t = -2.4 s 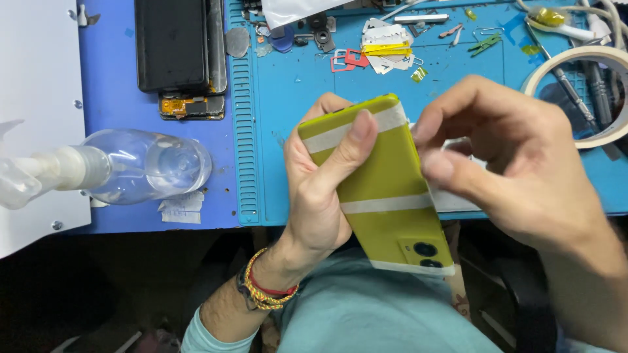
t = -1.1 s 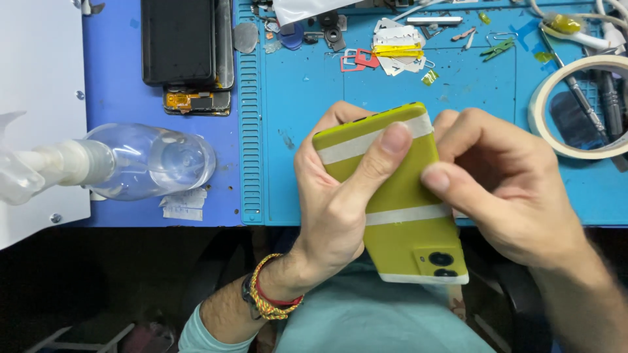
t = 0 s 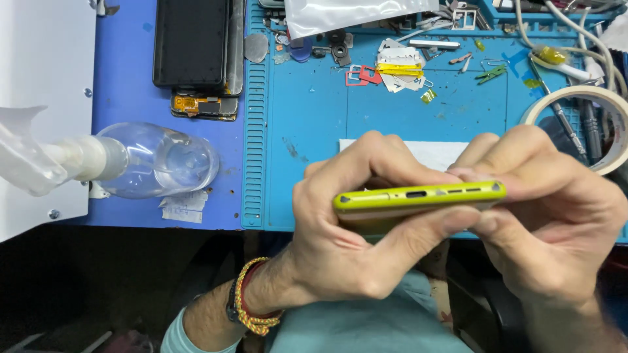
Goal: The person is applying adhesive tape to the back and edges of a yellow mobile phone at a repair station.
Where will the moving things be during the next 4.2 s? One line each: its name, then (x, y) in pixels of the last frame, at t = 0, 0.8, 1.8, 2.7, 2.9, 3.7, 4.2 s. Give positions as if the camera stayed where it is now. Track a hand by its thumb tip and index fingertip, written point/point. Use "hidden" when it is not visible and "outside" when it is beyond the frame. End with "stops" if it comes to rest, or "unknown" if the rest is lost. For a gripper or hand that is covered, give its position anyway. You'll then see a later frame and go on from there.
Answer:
yellow mobile phone with tape strips: (417, 206) (467, 143) (470, 161) (469, 166) (490, 174) (480, 181) (467, 168)
left hand: (465, 223)/(435, 194) (516, 158)/(489, 131) (511, 174)/(492, 136) (510, 183)/(492, 142) (511, 196)/(513, 156) (508, 201)/(498, 161) (515, 184)/(487, 142)
right hand: (478, 218)/(489, 193) (573, 154)/(541, 115) (600, 172)/(540, 141) (560, 165)/(543, 146) (497, 186)/(576, 168) (516, 182)/(554, 170) (599, 172)/(544, 134)

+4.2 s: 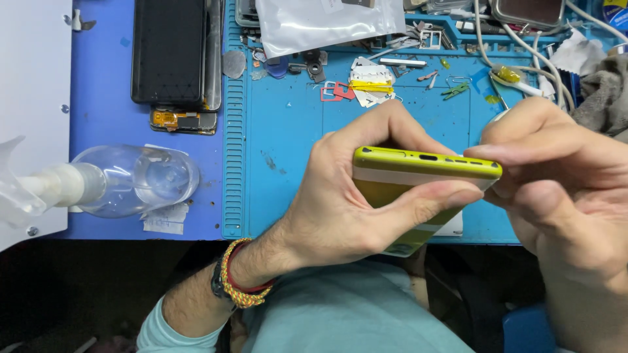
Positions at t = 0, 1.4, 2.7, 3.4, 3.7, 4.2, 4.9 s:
yellow mobile phone with tape strips: (422, 186) (415, 190) (431, 203) (435, 227) (428, 195) (431, 204) (442, 195)
left hand: (456, 204)/(433, 167) (449, 206)/(425, 173) (465, 230)/(443, 195) (468, 230)/(456, 215) (469, 227)/(441, 185) (470, 230)/(445, 191) (470, 217)/(446, 188)
right hand: (531, 190)/(490, 154) (494, 185)/(493, 156) (494, 152)/(526, 187) outside/(565, 101) (526, 208)/(519, 165) (504, 202)/(506, 194) (487, 185)/(524, 186)

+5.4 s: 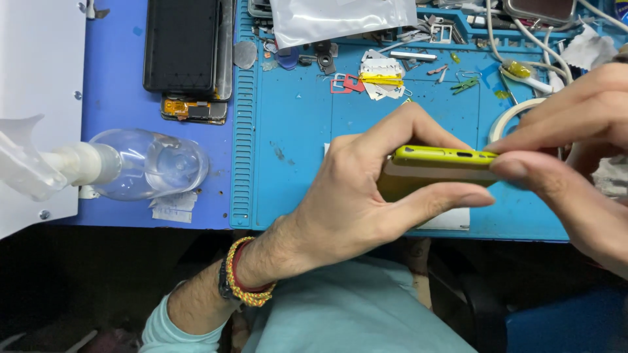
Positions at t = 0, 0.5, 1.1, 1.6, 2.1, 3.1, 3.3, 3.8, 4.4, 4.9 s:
yellow mobile phone with tape strips: (447, 174) (462, 184) (456, 183) (457, 178) (457, 198) (457, 183) (458, 194) (452, 180) (474, 190) (495, 124)
left hand: (473, 208)/(454, 165) (451, 202)/(443, 173) (450, 201)/(444, 171) (456, 193)/(441, 172) (460, 211)/(460, 197) (456, 199)/(444, 169) (462, 213)/(468, 181) (459, 190)/(436, 174) (463, 215)/(467, 176) (246, 79)/(401, 48)
right hand: (505, 161)/(511, 143) (487, 168)/(519, 168) (508, 169)/(486, 156) (511, 166)/(490, 153) (427, 153)/(531, 179) (522, 179)/(518, 162) (487, 185)/(542, 193) (534, 170)/(505, 166) (475, 175)/(510, 178) outside/(603, 51)

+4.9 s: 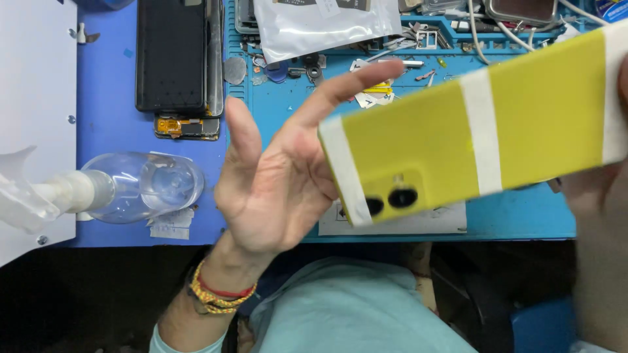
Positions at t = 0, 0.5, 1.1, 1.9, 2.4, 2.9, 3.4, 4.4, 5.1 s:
yellow mobile phone with tape strips: (483, 130) (373, 114) (351, 126) (350, 117) (345, 121) (329, 121) (332, 126) (339, 130) (347, 132)
left hand: (228, 110)/(383, 65) (405, 121)/(385, 73) (377, 133)/(365, 90) (377, 123)/(369, 74) (385, 124)/(368, 88) (369, 123)/(358, 97) (377, 136)/(362, 108) (388, 145)/(381, 120) (396, 145)/(393, 135)
right hand: outside/(584, 56) (430, 201)/(482, 188) (478, 193)/(482, 183) (467, 199)/(469, 177) (434, 183)/(432, 171) (423, 179)/(421, 166) (418, 176)/(427, 177) (420, 159)/(439, 180) (414, 160)/(437, 188)

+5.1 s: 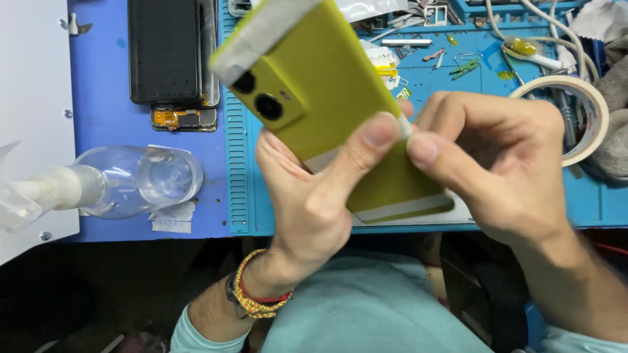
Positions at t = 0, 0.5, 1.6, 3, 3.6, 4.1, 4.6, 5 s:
yellow mobile phone with tape strips: (339, 120) (327, 118) (337, 120) (337, 123) (343, 126) (314, 117) (338, 119) (317, 117)
left hand: (389, 133)/(385, 122) (378, 126)/(376, 111) (392, 142)/(388, 132) (397, 151)/(391, 133) (400, 157)/(394, 139) (364, 127)/(363, 111) (390, 144)/(388, 137) (366, 128)/(362, 113)
right hand: (414, 148)/(439, 178) (451, 153)/(427, 160) (412, 144)/(443, 167) (420, 144)/(457, 172) (429, 142)/(459, 168) (409, 163)/(417, 155) (418, 138)/(454, 164) (408, 152)/(427, 154)

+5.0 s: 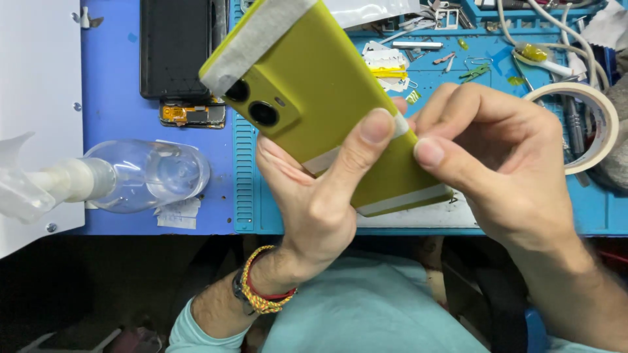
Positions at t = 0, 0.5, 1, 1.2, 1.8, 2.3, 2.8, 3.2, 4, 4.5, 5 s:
yellow mobile phone with tape strips: (331, 116) (329, 117) (343, 119) (353, 121) (348, 121) (331, 115) (328, 114) (324, 112) (317, 111) (311, 109) (312, 106)
left hand: (382, 128)/(379, 113) (380, 132)/(375, 114) (398, 142)/(399, 128) (401, 141)/(400, 137) (395, 143)/(399, 131) (378, 125)/(373, 107) (383, 128)/(378, 119) (377, 123)/(371, 110) (339, 106)/(337, 80) (335, 106)/(335, 84) (336, 101)/(337, 77)
right hand: (420, 154)/(439, 157) (422, 160)/(428, 158) (424, 141)/(463, 165) (428, 130)/(467, 162) (419, 133)/(458, 165) (413, 149)/(433, 150) (416, 142)/(437, 152) (421, 147)/(433, 147) (442, 189)/(414, 147) (422, 173)/(409, 158) (424, 169)/(417, 159)

